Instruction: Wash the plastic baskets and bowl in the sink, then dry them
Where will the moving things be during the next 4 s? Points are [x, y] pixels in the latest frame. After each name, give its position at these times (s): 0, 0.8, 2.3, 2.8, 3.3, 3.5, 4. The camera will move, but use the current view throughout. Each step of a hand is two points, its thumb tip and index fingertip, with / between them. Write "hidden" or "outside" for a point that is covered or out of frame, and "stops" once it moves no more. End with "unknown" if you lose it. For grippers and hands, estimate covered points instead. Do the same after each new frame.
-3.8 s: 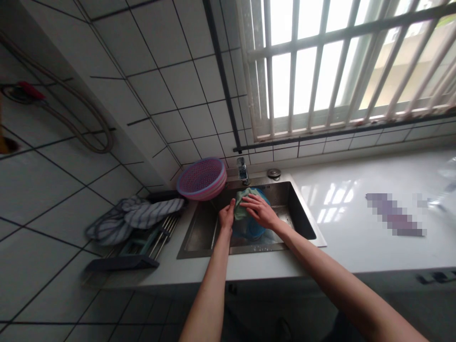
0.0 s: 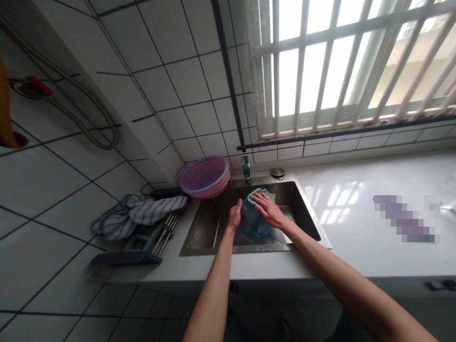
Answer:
blue plastic basket: [255, 219] [255, 216] [258, 214] [255, 219] [256, 213] [253, 212] [251, 208]
green dishcloth: [259, 197] [263, 198] [261, 200] [253, 203] [264, 198] [269, 198] [271, 197]
right hand: [255, 207]/[250, 198] [264, 200]/[264, 194] [264, 201]/[261, 193] [259, 203]/[255, 196] [271, 195]/[266, 200] [272, 195]/[269, 204] [273, 192]/[268, 190]

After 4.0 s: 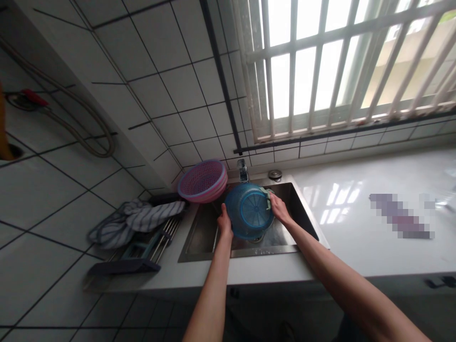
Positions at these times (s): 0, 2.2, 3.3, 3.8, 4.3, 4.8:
green dishcloth: [269, 199] [245, 216] [245, 211] [247, 227] [273, 197] [254, 196]
right hand: [271, 195]/[265, 192] [251, 214]/[247, 216] [240, 230]/[240, 235] [256, 239]/[254, 248] [275, 201]/[270, 195] [246, 208]/[243, 203]

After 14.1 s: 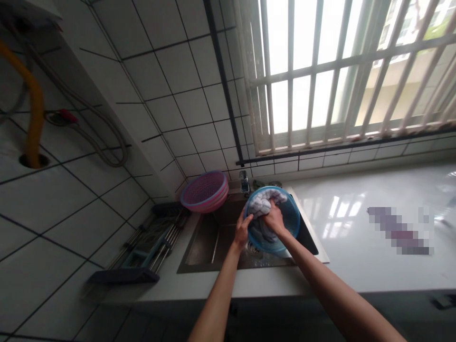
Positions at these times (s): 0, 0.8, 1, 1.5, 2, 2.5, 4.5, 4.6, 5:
blue plastic basket: [273, 219] [271, 225] [265, 224] [264, 214] [263, 228] [268, 213] [265, 218] [264, 216] [257, 223]
white and grey striped towel: [264, 206] [264, 216] [266, 218] [260, 231] [269, 209] [256, 226] hidden hidden [271, 209]
left hand: [252, 215]/[251, 206] [252, 214]/[253, 208] [249, 215]/[248, 205] [244, 211]/[246, 206] [254, 215]/[251, 207] [243, 210]/[245, 206] [249, 215]/[247, 205] stops
right hand: [262, 213]/[265, 200] [270, 214]/[267, 205] [272, 217]/[274, 210] [257, 229]/[254, 230] [270, 204]/[267, 204] [258, 232]/[255, 228] unknown

